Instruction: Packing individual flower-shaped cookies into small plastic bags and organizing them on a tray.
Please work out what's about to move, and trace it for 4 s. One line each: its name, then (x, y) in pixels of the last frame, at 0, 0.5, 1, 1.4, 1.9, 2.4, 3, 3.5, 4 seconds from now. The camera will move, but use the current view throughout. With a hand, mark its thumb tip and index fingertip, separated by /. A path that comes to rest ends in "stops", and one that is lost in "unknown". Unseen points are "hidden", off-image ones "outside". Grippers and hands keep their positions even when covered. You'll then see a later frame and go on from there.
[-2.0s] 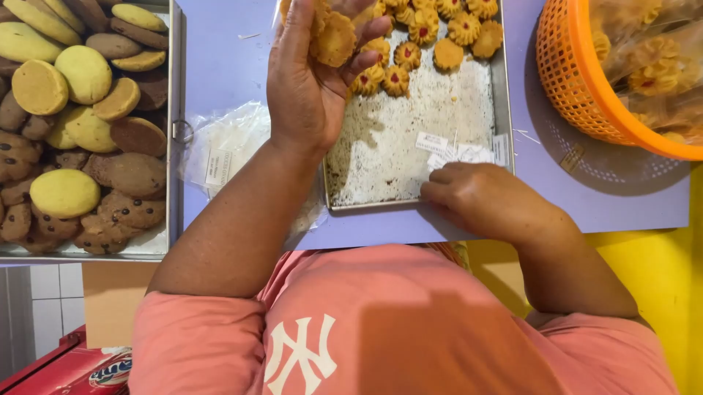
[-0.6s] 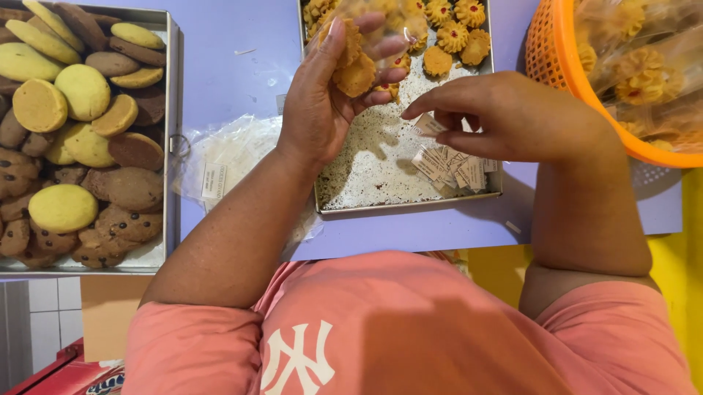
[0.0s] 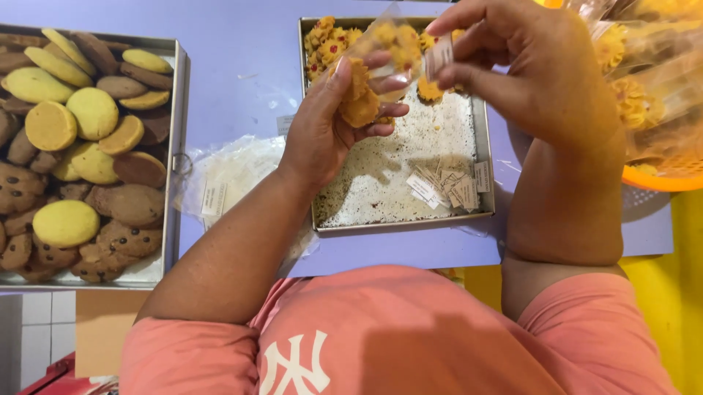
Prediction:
clear bag of flower cookies: (371, 75) (373, 77) (370, 78) (367, 80) (367, 85) (363, 90) (360, 81) (365, 88) (371, 84)
white printed paper label: (438, 57) (435, 54) (439, 39) (421, 49) (389, 66) (373, 79) (365, 78) (366, 92) (361, 106)
left hand: (346, 63)/(387, 59) (347, 65)/(389, 60) (344, 66)/(390, 59) (343, 65)/(390, 60) (345, 68)/(391, 59) (339, 64)/(383, 55) (334, 60)/(376, 56) (344, 69)/(374, 51) (364, 71)/(393, 63)
right hand: (433, 76)/(438, 34) (438, 45)/(434, 44) (432, 41)/(446, 31) (427, 42)/(435, 34) (402, 61)/(401, 46) (390, 77)/(384, 63) (386, 74)/(375, 54) (378, 90)/(374, 57) (486, 42)/(421, 12)

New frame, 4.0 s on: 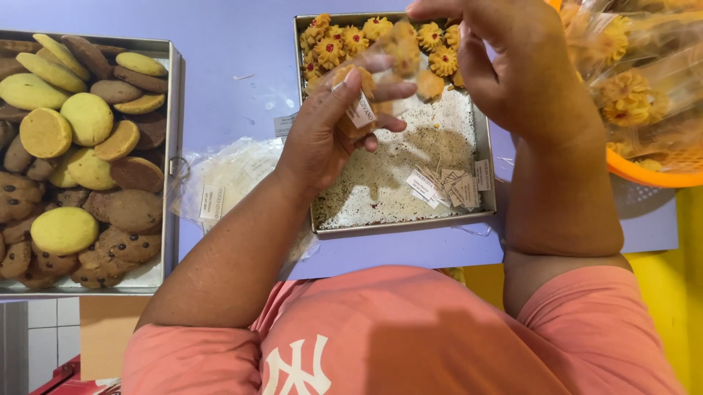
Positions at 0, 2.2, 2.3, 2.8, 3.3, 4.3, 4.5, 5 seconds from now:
bunch of empty labelled plastic bags: hidden hidden hidden hidden hidden (292, 169) (312, 125) (397, 117)
left hand: (360, 73)/(390, 64) (359, 82)/(365, 95) (349, 79)/(353, 74) (324, 128)/(329, 107) (257, 153)/(235, 110) (220, 115)/(153, 68) (233, 79)/(165, 39) (379, 96)/(369, 56)
right hand: (485, 41)/(418, 12) (575, 8)/(603, 31) (479, 98)/(457, 61) (411, 136)/(376, 112) (245, 175)/(234, 137) (294, 130)/(295, 133) (349, 95)/(349, 93) (446, 80)/(451, 71)

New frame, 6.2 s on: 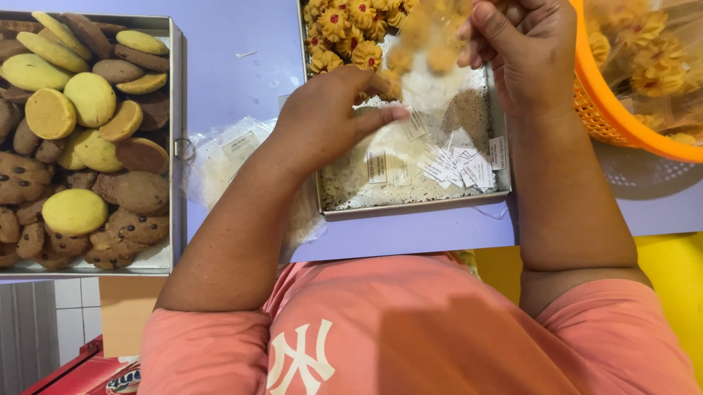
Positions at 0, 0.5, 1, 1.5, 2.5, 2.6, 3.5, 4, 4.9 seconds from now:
small clear plastic bag: (434, 53) (411, 115) (415, 98) (418, 92) (405, 53) (401, 54) (417, 90) (414, 58) (402, 75)
left hand: (408, 114)/(387, 96) (409, 108)/(414, 71) (392, 73)/(385, 100) (395, 81)/(387, 82) (378, 61)/(359, 77) (377, 58)/(353, 77) (400, 78)/(395, 99) (382, 60)/(415, 45) (369, 56)/(415, 42)
right hand: (476, 8)/(476, 6) (403, 104)/(401, 72) (423, 66)/(432, 37) (433, 58)/(439, 41) (483, 4)/(472, 28) (472, 16)/(469, 6) (407, 108)/(404, 94) (429, 64)/(415, 64) (402, 130)/(381, 111)

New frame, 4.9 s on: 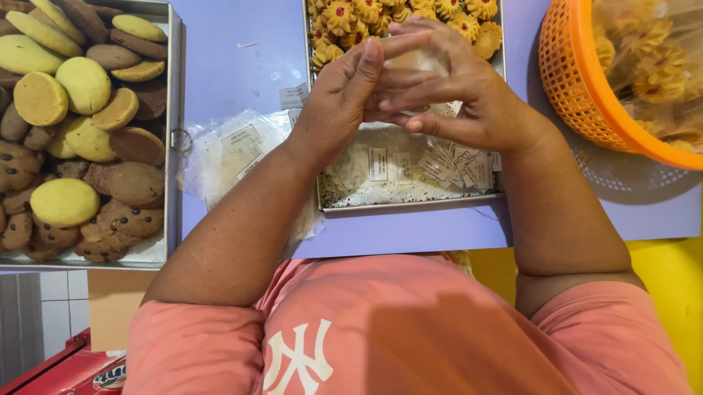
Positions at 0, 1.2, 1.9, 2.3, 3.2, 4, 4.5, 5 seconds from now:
small clear plastic bag: (409, 71) (388, 46) (392, 45) (390, 45) (400, 59) (394, 61) (374, 41) (382, 40)
golden flower-shaped cookie: (444, 54) (444, 54) (445, 45) (464, 14) (412, 61) (378, 70) (351, 52) (355, 55)
left hand: (377, 50)/(423, 38) (368, 44)/(361, 55) (369, 44)/(352, 63) (369, 43)/(353, 63) (397, 65)/(377, 73) (397, 63)/(412, 55) (362, 37)/(377, 31) (362, 33)/(379, 26)
right hand: (406, 127)/(385, 108) (477, 23)/(471, 15) (449, 41)/(443, 26) (479, 11)/outside (432, 69)/(442, 34) (438, 72)/(434, 21) (492, 18)/(468, 6) (485, 20)/outside

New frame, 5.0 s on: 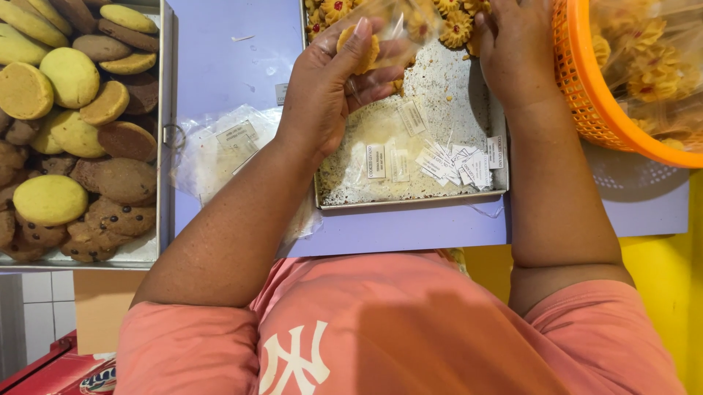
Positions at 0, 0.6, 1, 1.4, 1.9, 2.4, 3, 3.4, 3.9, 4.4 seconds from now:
small clear plastic bag: (384, 35) (402, 44) (397, 46) (404, 54) (394, 75) (394, 70) (398, 66) (400, 66) (402, 67) (405, 51)
golden flower-shaped cookie: (358, 49) (374, 61) (377, 55) (383, 61) (384, 64) (383, 68) (383, 68) (383, 72) (384, 63) (391, 40)
golden flower-shaped cookie: hidden hidden (479, 8) (466, 21) (426, 70) (417, 70) (414, 71) (416, 77) (411, 81) (417, 63)
left hand: (366, 27)/(381, 20) (371, 33)/(400, 34) (391, 59)/(402, 45) (400, 74)/(404, 41) (392, 59)/(398, 51) (395, 61)/(399, 48) (402, 67)/(402, 42) (402, 71)/(399, 38) (386, 82)/(397, 30) (384, 55)/(388, 35)
right hand: (484, 19)/outside (492, 24)/(488, 7) (501, 1)/outside (490, 9)/(492, 8) (436, 58)/(431, 40) (429, 65)/(436, 42) (421, 70)/(432, 49) (433, 51)/(446, 44) (425, 68)/(441, 27) (437, 46)/(456, 14)

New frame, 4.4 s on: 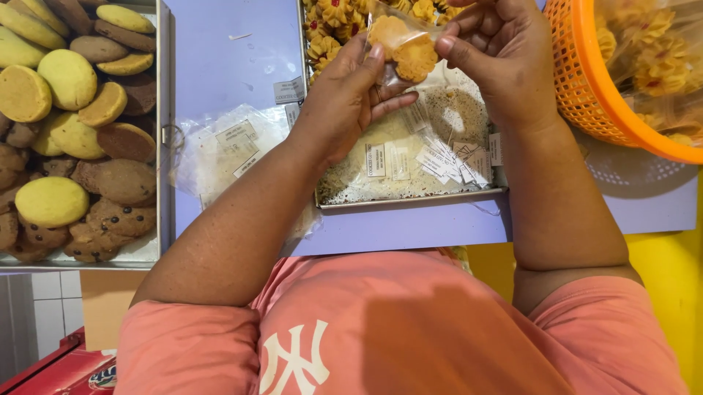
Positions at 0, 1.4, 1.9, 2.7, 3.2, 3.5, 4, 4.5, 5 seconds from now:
small clear plastic bag: (404, 46) (387, 43) (368, 35) stops
golden flower-shaped cookie: (389, 35) (364, 35) (343, 31) stops
golden flower-shaped cookie: (416, 58) (377, 60) (356, 51) stops
bunch of white paper labels: (454, 161) (454, 161) (454, 161) (447, 150) (433, 126) stops
left hand: (382, 51)/(387, 30) (362, 32)/(375, 12) (341, 22)/(346, 14) (339, 19)/(343, 14) (340, 20)/(348, 12) stops
right hand: (436, 41)/(455, 7) (466, 19)/outside (478, 167)/(462, 133) (486, 144)/(482, 134) (458, 92)/(446, 75) (453, 88)/(445, 88) (446, 95)/(439, 96) (441, 91)/(431, 84) (447, 96)/(434, 97)

